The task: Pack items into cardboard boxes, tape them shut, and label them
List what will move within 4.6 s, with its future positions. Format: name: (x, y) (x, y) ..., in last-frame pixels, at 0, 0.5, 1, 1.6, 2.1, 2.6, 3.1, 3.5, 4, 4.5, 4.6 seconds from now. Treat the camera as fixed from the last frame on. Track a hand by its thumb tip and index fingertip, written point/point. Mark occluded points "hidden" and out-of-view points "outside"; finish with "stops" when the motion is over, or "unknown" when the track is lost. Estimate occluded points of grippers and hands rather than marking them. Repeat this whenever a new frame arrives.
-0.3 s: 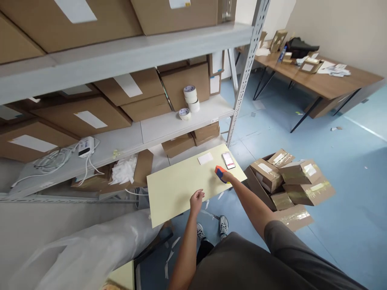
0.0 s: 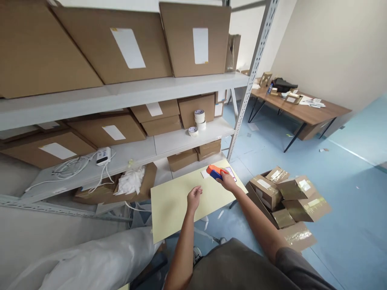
orange and blue tape dispenser: (215, 172) (197, 177) (195, 176) (193, 160) (186, 149) (178, 141) stops
left hand: (200, 188)/(201, 187) (182, 181)/(186, 180) (176, 178)/(182, 178) (176, 157)/(179, 157) (174, 150)/(166, 144) (165, 161)/(155, 153) (161, 179)/(156, 172) (146, 218)/(141, 210) outside outside outside
right hand: (217, 179)/(219, 177) (198, 186)/(198, 183) (195, 184)/(193, 177) (197, 164)/(194, 158) (191, 152)/(187, 147) (182, 143)/(177, 139) (171, 146)/(168, 140) (166, 189)/(167, 191) (117, 282)/(114, 267) outside outside

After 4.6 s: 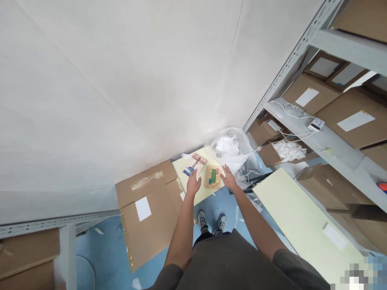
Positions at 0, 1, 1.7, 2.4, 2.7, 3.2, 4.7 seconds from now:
tan book with green title panel: (213, 176) (208, 178) (224, 173) (348, 225) (367, 237) (379, 212) (364, 215)
left hand: (200, 177)/(197, 168) (206, 182)/(205, 179) (217, 179)/(215, 173) (341, 223)/(330, 210) (355, 227)/(345, 215) (380, 232)/(374, 219) (351, 213)/(349, 200)
right hand: (220, 174)/(221, 166) (212, 185)/(209, 180) (233, 179)/(232, 172) (364, 247)/(361, 234) (386, 263)/(381, 251) (366, 229)/(368, 219) (378, 234)/(372, 223)

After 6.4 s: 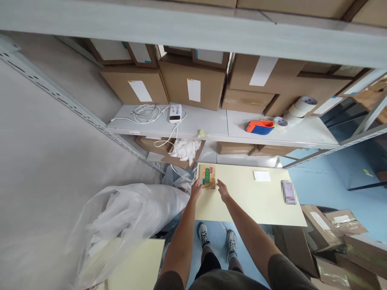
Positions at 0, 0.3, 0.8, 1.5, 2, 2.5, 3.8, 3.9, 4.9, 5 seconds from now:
orange and blue tape dispenser: (260, 127) (260, 127) (260, 127) (256, 127) (251, 162) (268, 196) (277, 207) stops
white foam wrapping sheet: hidden hidden hidden hidden hidden hidden hidden hidden (95, 230) (86, 237)
left hand: (204, 184)/(202, 177) (208, 179)/(207, 173) (249, 160)/(243, 153) (247, 165)/(241, 157) (228, 182)/(226, 174) (237, 195)/(233, 188) (153, 239)/(151, 227) (125, 253)/(126, 240) (74, 266)/(66, 257) (71, 262)/(56, 254)
right hand: (215, 181)/(216, 178) (230, 180)/(229, 175) (261, 163)/(259, 154) (261, 133)/(256, 128) (254, 171)/(251, 167) (271, 202)/(269, 200) (186, 216)/(182, 209) (162, 224)/(157, 216) (93, 225)/(94, 225) (86, 233)/(85, 236)

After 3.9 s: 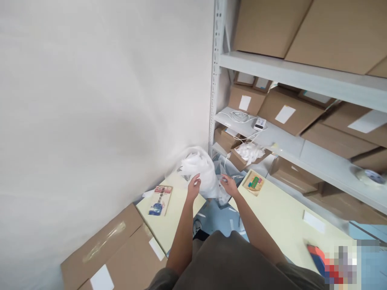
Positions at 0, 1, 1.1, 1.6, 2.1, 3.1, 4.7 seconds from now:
white foam wrapping sheet: hidden (182, 161) (180, 161) (177, 168) (203, 171) (307, 208) (276, 209)
left hand: (200, 179)/(200, 175) (176, 169)/(174, 163) (177, 166)/(173, 159) (163, 168)/(167, 166) (178, 169)/(176, 173) unknown
right hand: (221, 181)/(219, 175) (185, 158)/(185, 158) (184, 159)/(182, 160) (189, 164)/(187, 164) (221, 167)/(222, 168) (359, 231)/(351, 227) (259, 189)/(258, 186)

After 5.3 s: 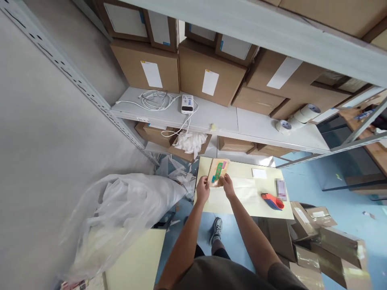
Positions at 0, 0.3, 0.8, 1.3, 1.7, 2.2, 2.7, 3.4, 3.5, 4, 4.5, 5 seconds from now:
tan book with green title panel: (218, 172) (218, 186) (216, 186) (232, 184) (232, 187) (232, 187) (235, 187) (227, 183) (221, 179) (206, 172) (211, 173) (211, 173)
white foam wrapping sheet: (236, 192) (236, 192) (236, 192) (246, 187) (241, 189) (240, 189) (238, 188) (228, 185) (222, 181) (207, 173) (212, 175) (212, 175)
left hand: (206, 183)/(208, 178) (212, 195)/(210, 191) (211, 193)/(211, 192) (238, 197)/(238, 191) (239, 206)/(242, 200) (231, 194)/(229, 193) (241, 193)/(238, 190) (224, 193)/(223, 188) (219, 189)/(217, 184) (203, 177)/(201, 173) (211, 185)/(207, 177) (200, 238)/(190, 227)

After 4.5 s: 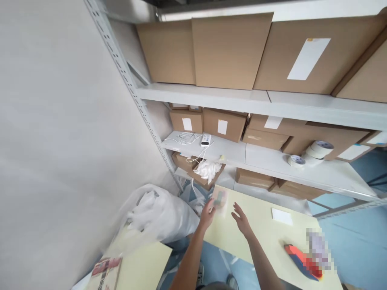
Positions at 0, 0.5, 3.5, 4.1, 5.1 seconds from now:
left hand: (216, 207)/(215, 200) (195, 253)/(190, 241) unknown
right hand: (232, 212)/(233, 203) (223, 232)/(220, 219) outside outside outside/(288, 281)

